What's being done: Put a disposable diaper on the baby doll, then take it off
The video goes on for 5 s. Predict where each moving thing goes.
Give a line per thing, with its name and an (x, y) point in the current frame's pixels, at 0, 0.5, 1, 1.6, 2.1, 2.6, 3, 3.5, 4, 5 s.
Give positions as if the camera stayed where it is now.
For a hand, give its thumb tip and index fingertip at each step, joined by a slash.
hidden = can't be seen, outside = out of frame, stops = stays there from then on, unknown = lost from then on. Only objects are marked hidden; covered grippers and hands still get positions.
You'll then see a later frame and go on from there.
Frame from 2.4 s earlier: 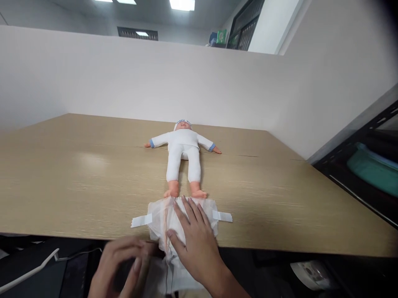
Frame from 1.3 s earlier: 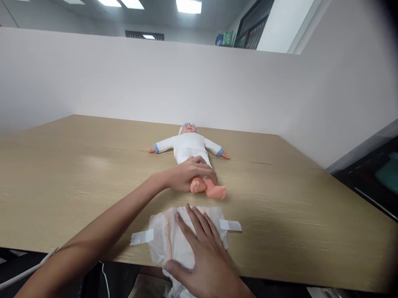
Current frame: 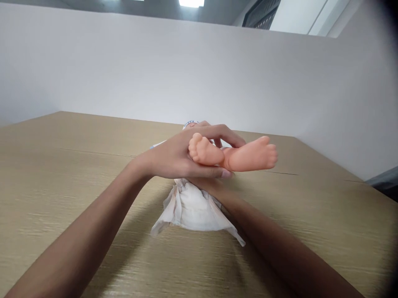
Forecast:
baby doll in white outfit: (205, 151) (205, 153) (203, 160) (198, 161) (198, 161) (198, 189) stops
white disposable diaper: hidden (198, 211) (220, 249) (220, 249) (220, 249) (209, 227) (212, 196) (202, 159) (211, 193) (215, 210)
left hand: (229, 176)/(242, 152) (235, 183)/(245, 155) (227, 222)/(237, 201) (151, 220)/(177, 211) (158, 209)/(181, 205) (172, 222)/(181, 209) (181, 170)/(181, 174) (194, 137)/(184, 145) (192, 156)/(178, 170) (226, 193)/(222, 180)

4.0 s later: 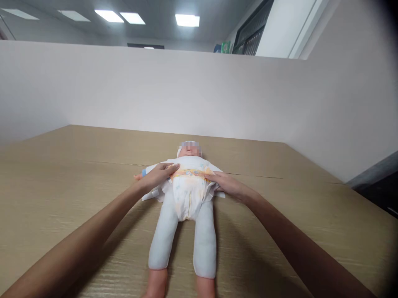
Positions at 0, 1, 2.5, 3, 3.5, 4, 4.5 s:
white disposable diaper: (188, 191) (192, 202) (193, 206) (188, 198) (186, 197) (186, 201) (187, 197)
left hand: (182, 164)/(172, 176) (212, 195)/(209, 183) (214, 195)/(212, 166) (158, 181)/(158, 178) (156, 193)/(147, 195) (158, 178)/(149, 187) (166, 172)/(162, 181)
right hand: (202, 173)/(197, 178) (215, 199)/(225, 204) (213, 193)/(201, 181) (211, 192)/(202, 174) (170, 175)/(166, 166) (172, 184)/(168, 194) (179, 162)/(176, 171)

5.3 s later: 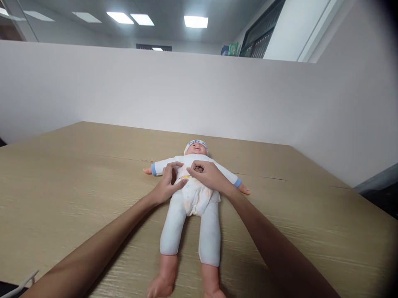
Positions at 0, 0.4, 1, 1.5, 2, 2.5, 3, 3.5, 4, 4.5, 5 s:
left hand: (186, 179)/(182, 165) (186, 178)/(184, 166) (182, 223)/(186, 225) (193, 210)/(181, 211) (191, 210)/(189, 207) (187, 205)/(176, 198) (189, 207)/(181, 206) (185, 195)/(190, 191) (189, 204)/(189, 191) (191, 201)/(188, 204) (191, 211)/(190, 193)
right hand: (188, 167)/(198, 176) (191, 169)/(196, 168) (200, 236)/(201, 233) (199, 212)/(204, 220) (201, 218)/(199, 216) (204, 208)/(214, 205) (204, 207)/(212, 209) (200, 206)/(201, 211) (198, 212)/(204, 217) (199, 208)/(197, 208) (201, 211)/(204, 209)

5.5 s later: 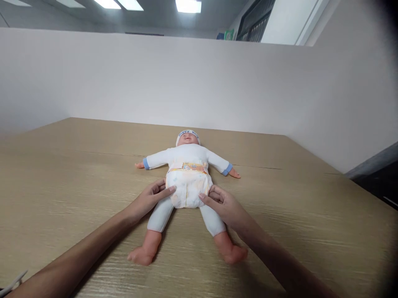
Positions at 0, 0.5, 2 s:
left hand: (178, 186)/(182, 183) (173, 183)/(168, 187) (205, 181)/(202, 168)
right hand: (198, 194)/(201, 195) (205, 193)/(209, 196) (204, 165)/(204, 175)

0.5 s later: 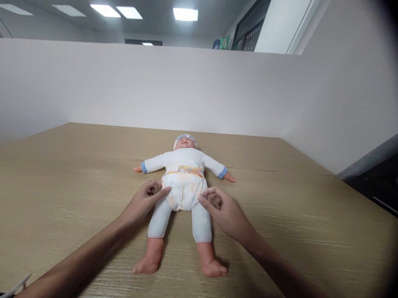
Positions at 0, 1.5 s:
left hand: (170, 187)/(165, 190) (201, 184)/(198, 171)
right hand: (199, 196)/(205, 198) (199, 168)/(199, 178)

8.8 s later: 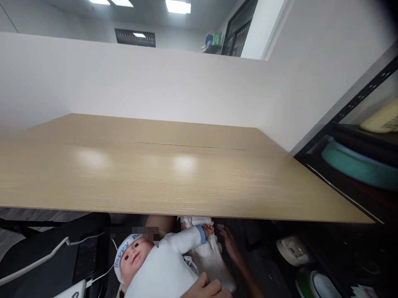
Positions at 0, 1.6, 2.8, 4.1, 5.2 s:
baby doll in white outfit: (171, 277) (174, 273) (183, 207) (183, 145) (183, 143)
left hand: (139, 251)/(144, 254) (131, 275)/(133, 243) (151, 189)/(147, 181) (162, 141)/(156, 136) (158, 141)/(154, 135)
right hand: (221, 219)/(215, 222) (226, 225)/(211, 219) (211, 190)/(215, 185) (199, 140)/(203, 141) unknown

